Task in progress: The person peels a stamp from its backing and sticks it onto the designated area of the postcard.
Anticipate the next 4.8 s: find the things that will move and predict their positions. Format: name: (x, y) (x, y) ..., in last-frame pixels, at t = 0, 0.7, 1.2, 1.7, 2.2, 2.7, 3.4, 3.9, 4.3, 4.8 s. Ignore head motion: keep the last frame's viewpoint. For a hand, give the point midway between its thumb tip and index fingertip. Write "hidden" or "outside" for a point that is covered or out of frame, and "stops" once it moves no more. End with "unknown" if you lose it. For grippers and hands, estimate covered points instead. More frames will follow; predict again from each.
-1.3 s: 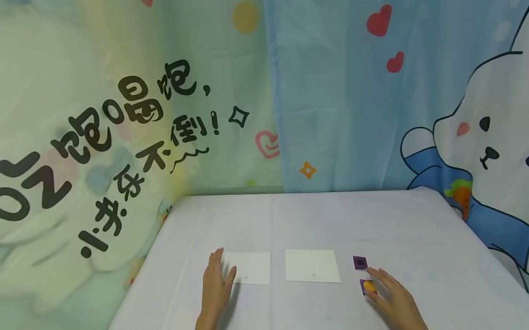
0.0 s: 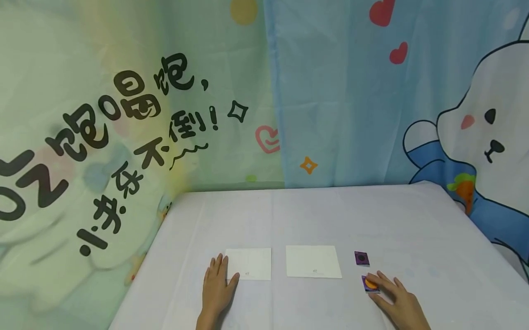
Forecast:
purple stamp with orange circle: (370, 283) (371, 284) (371, 282) (370, 283) (367, 283) (349, 275) (310, 276) stops
left hand: (244, 261) (245, 261) (245, 262) (242, 259) (245, 252) (265, 249) (313, 273) (317, 278) (316, 278) (310, 275)
right hand: (372, 279) (373, 279) (373, 278) (372, 279) (376, 277) (357, 272) (325, 269) (326, 271) (326, 270) (324, 274)

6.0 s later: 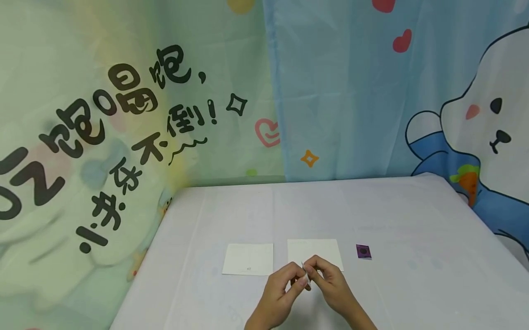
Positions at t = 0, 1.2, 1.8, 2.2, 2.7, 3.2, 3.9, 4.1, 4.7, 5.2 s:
white stamp backing paper: (305, 272) (306, 271) (304, 269) (301, 267) (303, 267) (308, 265) (315, 262) (316, 259) (324, 256) (341, 254)
right hand: (314, 266) (314, 258) (314, 261) (312, 262) (313, 261) (318, 259) (328, 256) (330, 255) (339, 253) (356, 253)

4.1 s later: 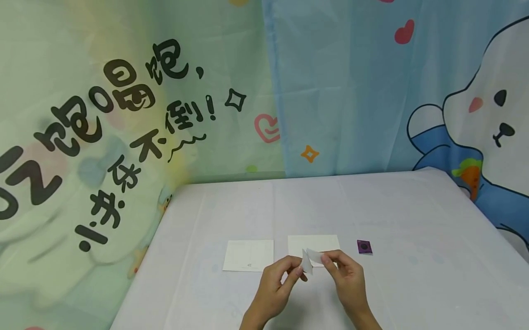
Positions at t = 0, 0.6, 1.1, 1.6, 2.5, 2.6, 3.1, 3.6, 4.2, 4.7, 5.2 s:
white stamp backing paper: (316, 257) (325, 252) (342, 250) (368, 260) (384, 276) stops
right hand: (330, 251) (340, 250) (357, 249) (383, 257) (401, 275) (402, 275) (402, 275) (404, 274) (399, 265) (339, 254) (325, 260)

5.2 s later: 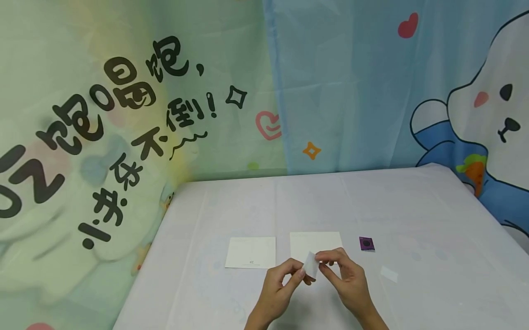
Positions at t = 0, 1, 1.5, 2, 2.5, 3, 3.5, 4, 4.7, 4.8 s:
purple stamp with orange circle: (312, 265) (313, 268) (310, 264) (306, 267) (302, 265) (298, 259) (289, 242) (271, 232) (268, 242) (268, 242)
left hand: (315, 267) (315, 268) (312, 262) (307, 254) (304, 253) (301, 248) (293, 233) (277, 223) (274, 233) (274, 234)
right hand: (327, 257) (327, 260) (322, 264) (318, 267) (316, 266) (313, 262) (304, 246) (285, 236) (283, 242) (283, 243)

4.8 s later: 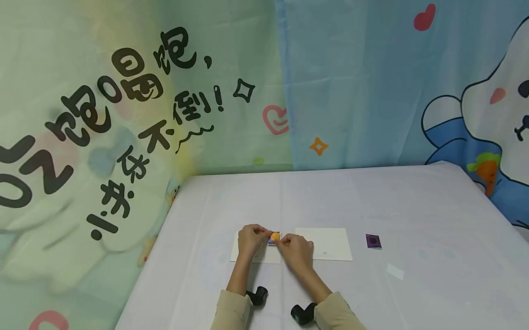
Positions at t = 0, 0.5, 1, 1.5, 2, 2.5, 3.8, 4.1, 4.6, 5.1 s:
left hand: (280, 230) (280, 231) (280, 231) (280, 231) (280, 232) (279, 232) (277, 232) (276, 231) (275, 230) (266, 225)

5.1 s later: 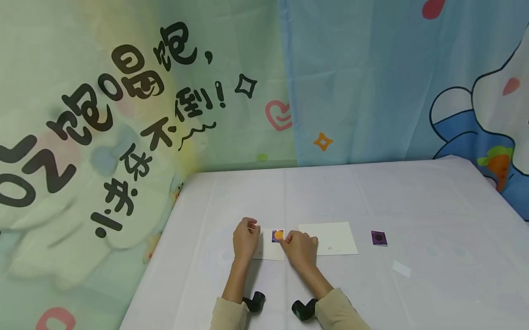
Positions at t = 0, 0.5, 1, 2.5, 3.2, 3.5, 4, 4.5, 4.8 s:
left hand: (269, 222) (253, 233) (255, 238) unknown
right hand: (294, 239) (294, 240) (292, 238) (278, 240) (278, 238) (277, 234) (278, 234) (282, 231) (303, 229)

